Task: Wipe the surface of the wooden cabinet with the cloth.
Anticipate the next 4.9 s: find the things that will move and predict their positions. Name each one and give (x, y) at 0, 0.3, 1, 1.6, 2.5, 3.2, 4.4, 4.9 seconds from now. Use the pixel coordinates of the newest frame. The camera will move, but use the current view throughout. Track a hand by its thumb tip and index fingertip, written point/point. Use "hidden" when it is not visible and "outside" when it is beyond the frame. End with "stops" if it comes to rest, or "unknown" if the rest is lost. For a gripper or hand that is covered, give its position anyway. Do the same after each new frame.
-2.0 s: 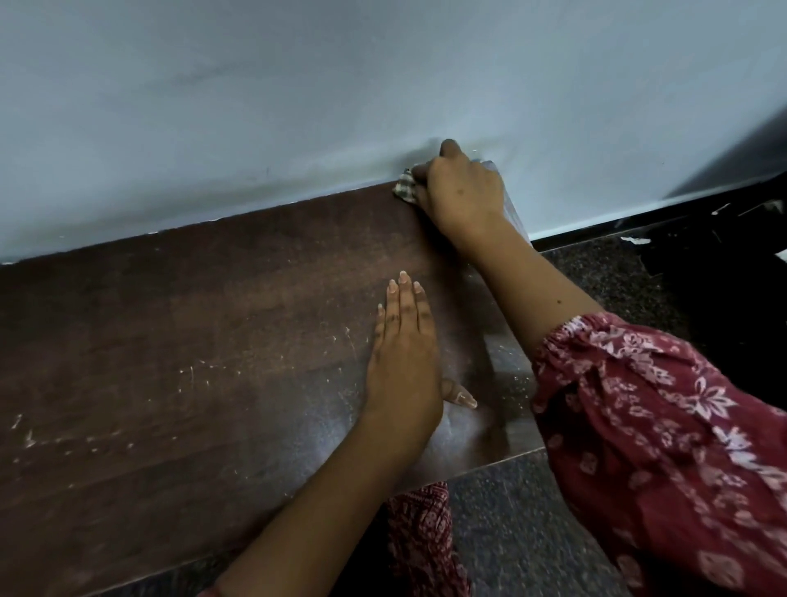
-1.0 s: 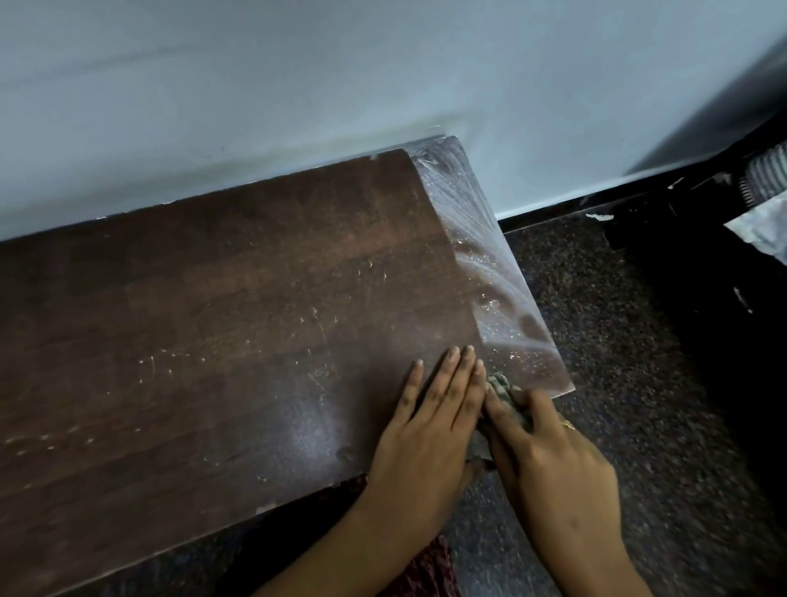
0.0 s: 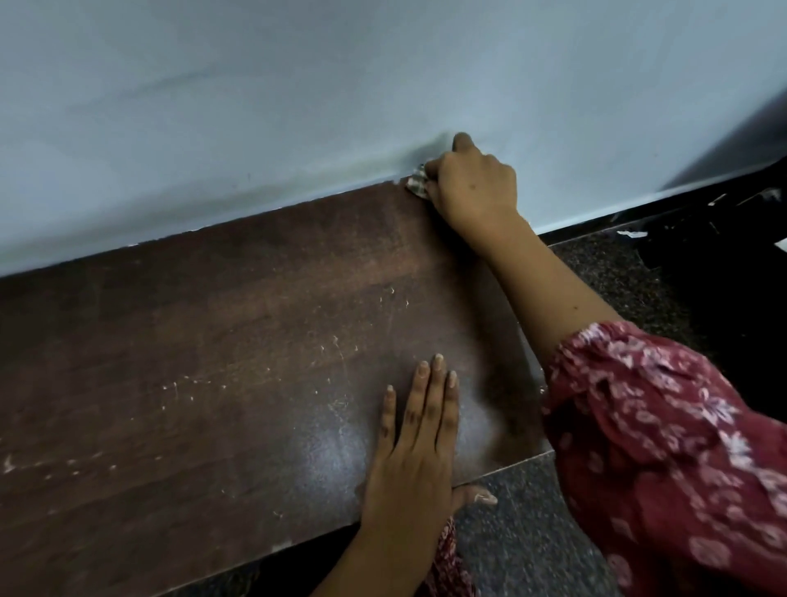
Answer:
green checkered cloth: (419, 181) (435, 200) (542, 423) (550, 375) (530, 263) (459, 172) (477, 174) (555, 331)
left hand: (497, 524)/(434, 389) (497, 519)/(431, 388) (496, 517)/(433, 385) (497, 507)/(436, 390) (523, 345)/(527, 244) (447, 235)/(452, 141) (473, 238)/(483, 145) (543, 436)/(552, 323)
right hand: (438, 168)/(439, 170) (440, 199)/(451, 190) (544, 471)/(543, 419) (551, 388)/(553, 357) (512, 326)/(526, 277) (445, 216)/(455, 164) (485, 212)/(480, 156) (552, 422)/(554, 349)

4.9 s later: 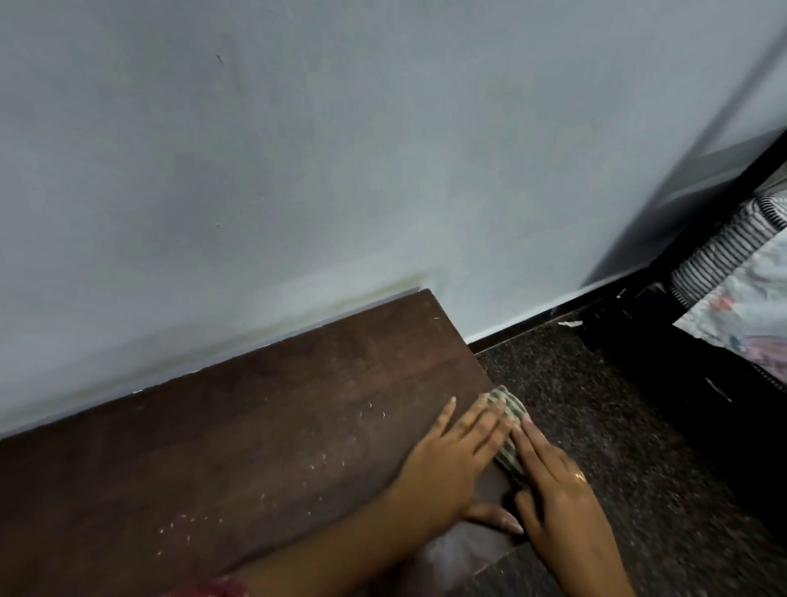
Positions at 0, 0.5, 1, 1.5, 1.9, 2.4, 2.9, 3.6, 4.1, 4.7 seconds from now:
green checkered cloth: (508, 423) (447, 449) (274, 421) outside outside outside (339, 566) (369, 564) outside outside
left hand: (516, 525)/(504, 417) (440, 583)/(421, 470) (281, 533)/(261, 417) outside outside outside outside/(324, 549) unknown
right hand: (523, 510)/(511, 440) (440, 496)/(453, 475) (274, 483)/(279, 436) outside outside outside outside/(333, 548) outside/(370, 560) outside outside

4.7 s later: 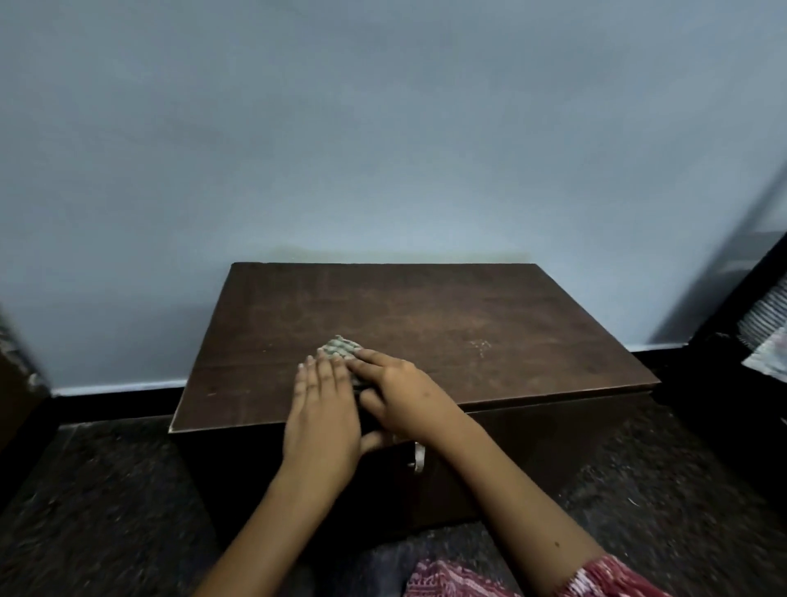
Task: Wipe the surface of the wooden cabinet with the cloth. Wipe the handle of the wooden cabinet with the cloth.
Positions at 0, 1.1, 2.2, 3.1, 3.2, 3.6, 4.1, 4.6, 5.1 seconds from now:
green checkered cloth: (343, 357) (513, 498) (490, 480) (472, 481) (475, 482) (485, 457) (476, 483) (455, 502) (438, 504)
left hand: (387, 422)/(334, 344) (482, 430)/(494, 425) (478, 455)/(479, 459) (466, 472)/(467, 475) (468, 472)/(470, 476) (477, 448)/(477, 455) (473, 473)/(468, 474) (442, 485)/(440, 484) (419, 462)/(419, 472)
right hand: (363, 390)/(342, 352) (543, 467)/(495, 474) (478, 441)/(488, 447) (468, 461)/(474, 465) (470, 462)/(476, 467) (479, 430)/(486, 436) (473, 461)/(477, 463) (445, 473)/(450, 476) (420, 441)/(431, 453)

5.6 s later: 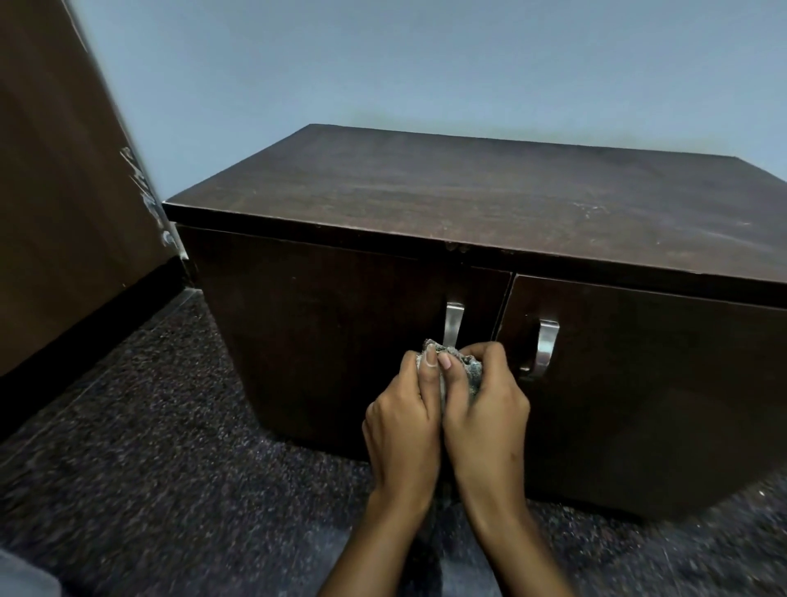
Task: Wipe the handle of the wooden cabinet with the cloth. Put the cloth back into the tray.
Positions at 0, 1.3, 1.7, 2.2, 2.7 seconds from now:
green checkered cloth: (446, 382) (453, 430) (324, 432) outside outside
left hand: (435, 360)/(441, 380) (443, 376)/(449, 395) unknown
right hand: (445, 351)/(449, 358) (452, 363)/(455, 372) (327, 427)/(319, 423) outside outside

